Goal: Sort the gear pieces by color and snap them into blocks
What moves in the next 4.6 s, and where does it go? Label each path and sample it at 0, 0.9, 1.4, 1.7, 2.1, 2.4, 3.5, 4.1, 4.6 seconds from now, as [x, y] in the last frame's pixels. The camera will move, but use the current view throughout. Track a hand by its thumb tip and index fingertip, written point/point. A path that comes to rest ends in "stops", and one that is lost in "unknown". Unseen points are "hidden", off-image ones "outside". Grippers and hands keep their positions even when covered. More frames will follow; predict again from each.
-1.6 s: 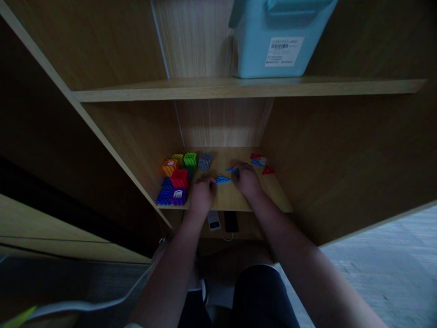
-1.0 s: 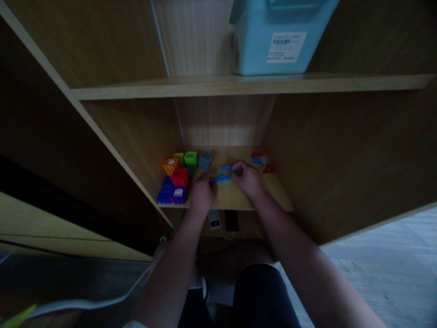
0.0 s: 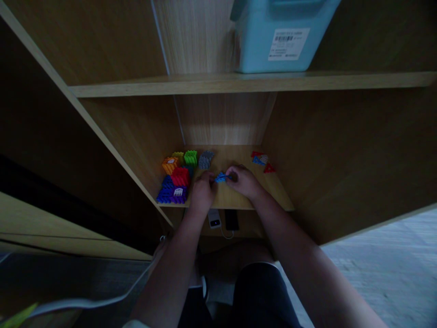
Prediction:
light blue triangle gear stack: [220, 179] [223, 179] [224, 178] [223, 178] [223, 178] [221, 179] [222, 178] [223, 177] [226, 163]
light blue triangle gear piece: [257, 160] [243, 164] [235, 166] [235, 167] [233, 165] [223, 174] [223, 175] hidden hidden
right hand: [228, 179]/[226, 177] [240, 169]/[246, 161] [234, 170]/[237, 172] [238, 171]/[239, 170] [238, 169]/[239, 167] [228, 177]/[229, 174] [226, 181]/[227, 174] [228, 181]/[227, 172] [230, 167]/[231, 159]

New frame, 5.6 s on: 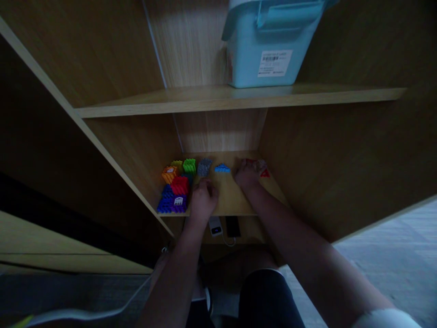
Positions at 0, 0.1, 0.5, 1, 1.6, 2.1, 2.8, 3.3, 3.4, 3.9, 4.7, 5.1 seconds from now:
red triangle gear piece: [265, 173] [265, 173] [250, 181] [229, 193] [217, 185] stops
red triangle gear piece: [250, 161] [252, 164] hidden hidden hidden [233, 184] [239, 178] [228, 177] [225, 182] [221, 185] stops
left hand: [212, 189]/[211, 182] [212, 189]/[211, 182] [214, 190]/[215, 185] [220, 192]/[223, 191] [210, 188]/[215, 184] [206, 193]/[214, 184] [213, 189]/[216, 186] stops
right hand: [236, 169]/[241, 160] [237, 172]/[242, 163] [233, 183]/[231, 183] [234, 182]/[229, 183] [235, 179]/[235, 180] [230, 183]/[235, 184] [240, 179]/[241, 178] [233, 181]/[234, 180] [230, 185]/[230, 183] [226, 189]/[226, 188] stops

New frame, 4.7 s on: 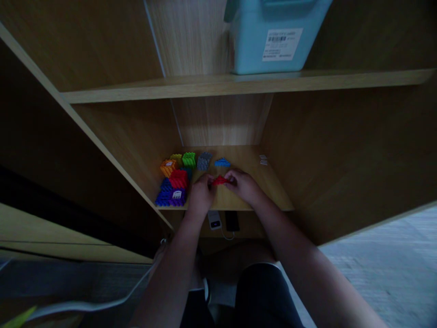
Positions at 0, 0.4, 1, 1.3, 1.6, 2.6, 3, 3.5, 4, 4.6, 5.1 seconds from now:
small white square piece: [263, 158] [263, 158] [263, 158] [263, 158] [263, 158] [248, 175] [241, 182] [242, 181] [236, 189] [232, 194] [233, 195]
small white square piece: [264, 162] [264, 162] [264, 162] [264, 162] [264, 162] [252, 181] [247, 189] [251, 196] hidden hidden hidden
left hand: [212, 185]/[215, 180] [213, 186]/[214, 180] [212, 183]/[213, 179] [212, 183]/[214, 184] [214, 183]/[215, 186] [216, 185]/[218, 189] [222, 190]/[224, 193] [228, 195]/[230, 197] [227, 194]/[233, 194] [228, 197]/[234, 198] [228, 197]/[232, 199]
right hand: [225, 184]/[225, 181] [225, 184]/[225, 181] [226, 182]/[226, 180] [226, 181]/[226, 180] [225, 181]/[225, 180] [245, 179]/[241, 172] [251, 192]/[242, 183] [253, 197]/[252, 200] [251, 196]/[235, 191] [254, 208]/[237, 203] [258, 205]/[248, 198]

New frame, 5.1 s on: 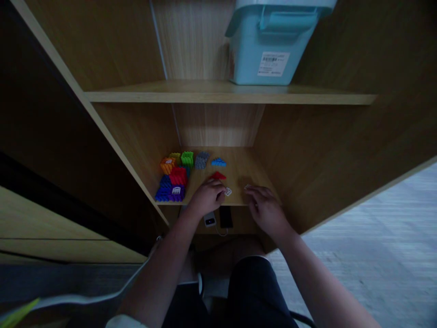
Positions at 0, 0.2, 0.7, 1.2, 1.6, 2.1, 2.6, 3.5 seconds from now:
small white square piece: hidden hidden [243, 196] [243, 200] [227, 190] stops
left hand: [224, 193]/[227, 195] [225, 195]/[226, 197] [226, 195]/[222, 197] [220, 188]/[222, 192] [215, 187]/[219, 189] stops
right hand: [251, 200]/[242, 194] [245, 200]/[242, 194] [246, 202]/[243, 198] [246, 205]/[246, 207] [230, 193]/[230, 194] [225, 193]/[224, 191] [229, 195]/[225, 188] [232, 189]/[227, 186]

